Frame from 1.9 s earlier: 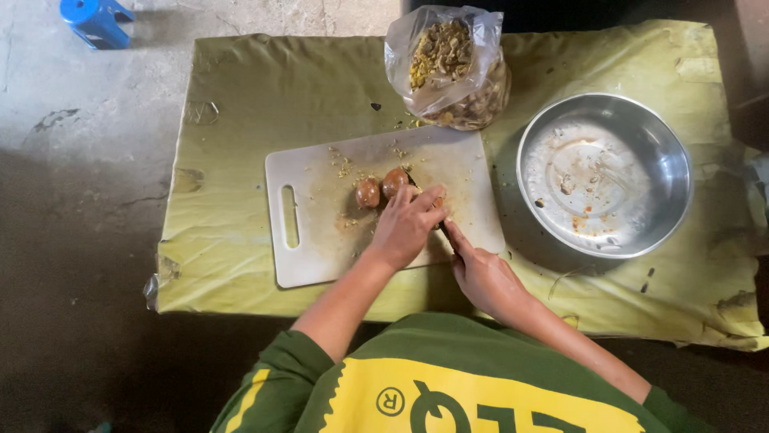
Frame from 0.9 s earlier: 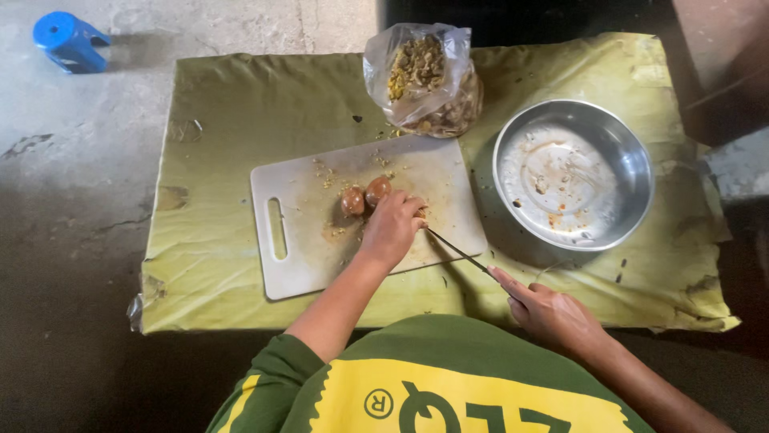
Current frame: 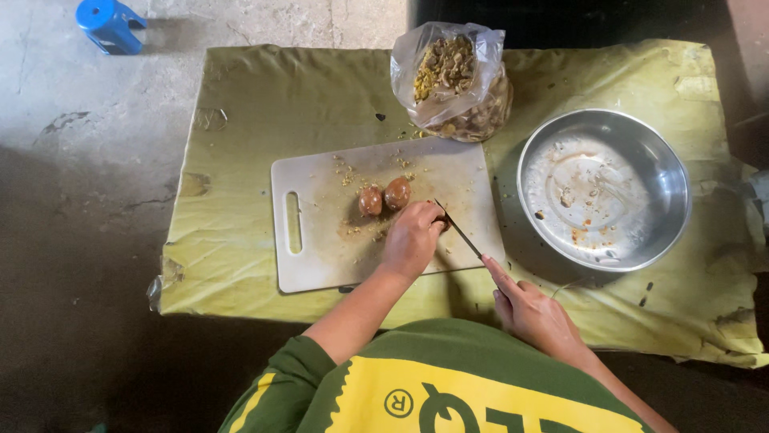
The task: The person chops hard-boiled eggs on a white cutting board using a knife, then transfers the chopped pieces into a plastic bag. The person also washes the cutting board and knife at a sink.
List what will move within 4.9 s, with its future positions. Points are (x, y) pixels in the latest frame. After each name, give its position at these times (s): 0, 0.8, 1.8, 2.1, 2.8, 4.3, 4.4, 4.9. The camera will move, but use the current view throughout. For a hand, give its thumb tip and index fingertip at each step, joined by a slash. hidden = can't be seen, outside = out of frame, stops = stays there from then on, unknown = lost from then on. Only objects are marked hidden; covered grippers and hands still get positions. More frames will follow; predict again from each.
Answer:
black-handled kitchen knife: (476, 251) (476, 258) (468, 256) (480, 258) (464, 249) (475, 265) (477, 263) (480, 269)
right hand: (498, 297)/(488, 255) (500, 303)/(486, 262) (493, 301)/(479, 260) (504, 305)/(492, 264) (483, 290)/(470, 252) (503, 311)/(490, 270) (504, 309)/(492, 268) (512, 316)/(492, 274)

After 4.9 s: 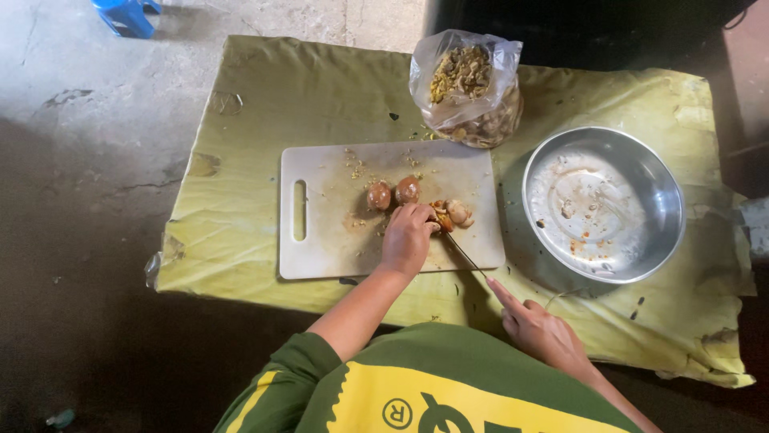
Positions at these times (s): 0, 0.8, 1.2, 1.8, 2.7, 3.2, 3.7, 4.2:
black-handled kitchen knife: (479, 271) (456, 245) (478, 259) (456, 248) (461, 259) (479, 275) (458, 257) (470, 248)
left hand: (434, 228)/(432, 215) (432, 229)/(431, 214) (431, 229)/(429, 215) (429, 226)/(426, 214) (424, 229)/(423, 216) (422, 222)/(425, 214) (405, 192)/(414, 187) (416, 210)/(421, 193)
right hand: (508, 318)/(492, 276) (478, 286)/(467, 247) (500, 305)/(490, 265) (474, 286)/(467, 245) (478, 297)/(469, 254) (501, 315)/(492, 272) (479, 292)/(468, 255) (489, 286)/(482, 246)

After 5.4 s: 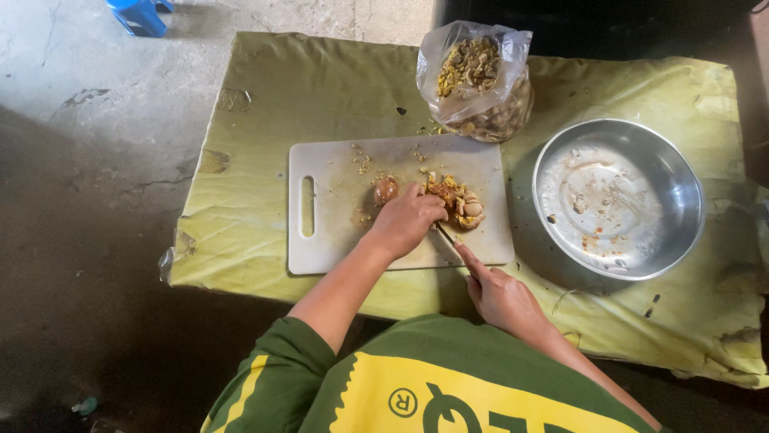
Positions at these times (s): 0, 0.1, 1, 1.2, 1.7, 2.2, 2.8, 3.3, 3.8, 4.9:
black-handled kitchen knife: (452, 243) (462, 253) (471, 248) (469, 248) (464, 244) (462, 247) (465, 245) (459, 246) (458, 246) (459, 255)
brown hard-boiled egg: (434, 213) (434, 213) (433, 216) (433, 216) (431, 216) (431, 216) (427, 215) (425, 217) (423, 221) (419, 222)
left hand: (430, 217)/(443, 215) (429, 215)/(439, 215) (431, 226)/(433, 207) (435, 227)/(434, 210) (435, 225)/(431, 209) (435, 224)/(431, 208) (432, 227)/(426, 207) (427, 227)/(425, 213) (420, 227)/(422, 213) (418, 230)/(416, 216)
right hand: (472, 284)/(463, 242) (480, 291)/(472, 248) (491, 294)/(483, 254) (489, 292)/(478, 254) (484, 287)/(473, 249) (484, 287)/(472, 249) (483, 287)/(473, 246) (480, 285)/(468, 246) (481, 288)/(469, 248) (482, 297)/(469, 256)

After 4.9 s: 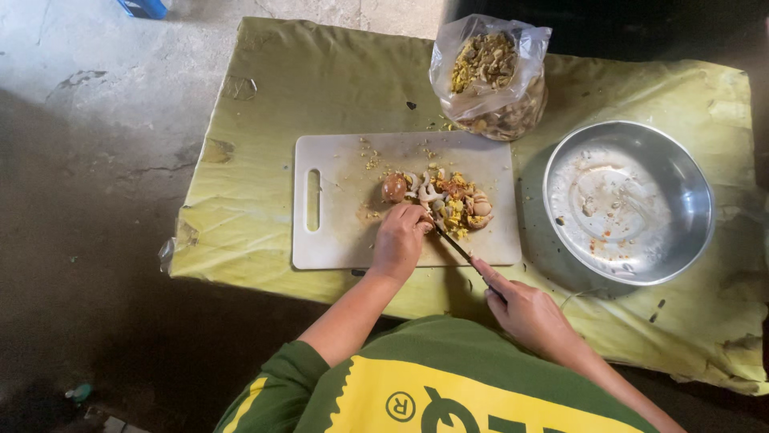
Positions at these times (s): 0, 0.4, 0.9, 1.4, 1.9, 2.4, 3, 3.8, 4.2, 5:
black-handled kitchen knife: (465, 255) (464, 256) (462, 253) (457, 260) (463, 263) (478, 260) (452, 243) (445, 242) (432, 235) (487, 261)
brown hard-boiled egg: (394, 188) (394, 188) (394, 188) (394, 188) (394, 188) (394, 188) (385, 185) (400, 212) (407, 207) (410, 213)
left hand: (424, 228)/(422, 214) (423, 227)/(422, 214) (416, 230)/(420, 215) (419, 230)/(417, 215) (414, 233)/(417, 215) (413, 215)/(420, 208) (395, 193)/(394, 174) (408, 222)/(400, 205) (407, 226)/(426, 206) (410, 219)/(416, 196)
right hand: (488, 297)/(475, 256) (486, 296)/(473, 256) (485, 294)/(473, 252) (481, 296)/(467, 255) (487, 299)/(472, 259) (509, 298)/(495, 259) (472, 273)/(460, 239) (467, 280)/(454, 241) (456, 270)/(440, 231) (512, 298)/(495, 263)

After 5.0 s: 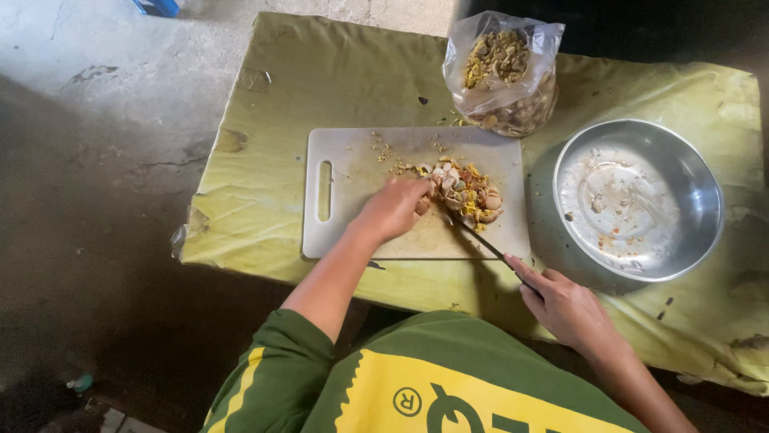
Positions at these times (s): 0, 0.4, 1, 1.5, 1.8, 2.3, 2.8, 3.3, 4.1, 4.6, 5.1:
black-handled kitchen knife: (497, 254) (473, 243) (465, 239) (461, 240) (460, 240) (456, 242) (455, 242) (454, 239) (450, 242) (452, 244) (457, 247)
brown hard-boiled egg: (422, 204) (427, 210) (426, 209) (425, 210) (422, 210) (421, 213) (419, 214) (416, 213) (411, 215) stops
left hand: (421, 211)/(428, 189) (426, 216)/(425, 199) (427, 216)/(427, 202) (427, 216)/(425, 203) (424, 217)/(424, 202) (426, 218)/(422, 204) (421, 217)/(418, 204) (414, 215)/(414, 203) (414, 216)/(411, 207) stops
right hand: (523, 291)/(506, 255) (491, 283)/(481, 245) (487, 279)/(474, 241) (482, 280)/(468, 243) (483, 280)/(471, 243) (477, 278)/(464, 241) (476, 277)/(462, 239) (476, 276)/(462, 239) (473, 279)/(459, 242) (473, 276)/(458, 238) (479, 280)/(463, 240)

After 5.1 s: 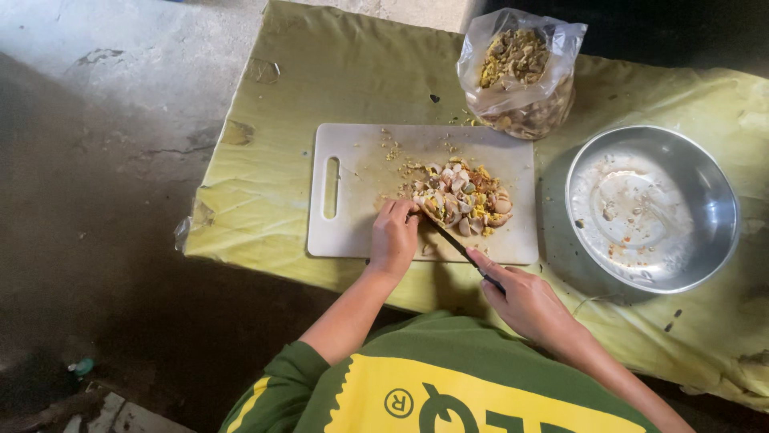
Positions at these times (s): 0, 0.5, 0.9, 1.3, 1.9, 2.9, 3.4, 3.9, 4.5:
black-handled kitchen knife: (463, 250) (478, 263) (508, 254) (543, 251) hidden hidden (565, 269) stops
pile of chopped egg pieces: (463, 198) (463, 198) (469, 195) (466, 199) (471, 201) (475, 194) (531, 32) (542, 70) (559, 61)
left hand: (414, 217)/(413, 205) (416, 211)/(417, 205) (465, 235)/(470, 232) (439, 218)/(424, 178) (442, 228)/(436, 159) (469, 216)/(471, 176) (527, 64)/(523, 22) (525, 65)/(524, 59) (542, 63)/(537, 59)
right hand: (485, 286)/(470, 245) (502, 293)/(485, 255) (531, 283)/(514, 249) (574, 307)/(570, 265) (511, 242)/(517, 180) (460, 219)/(465, 190) (531, 78)/(534, 40) (558, 76)/(558, 69) (578, 67)/(574, 69)

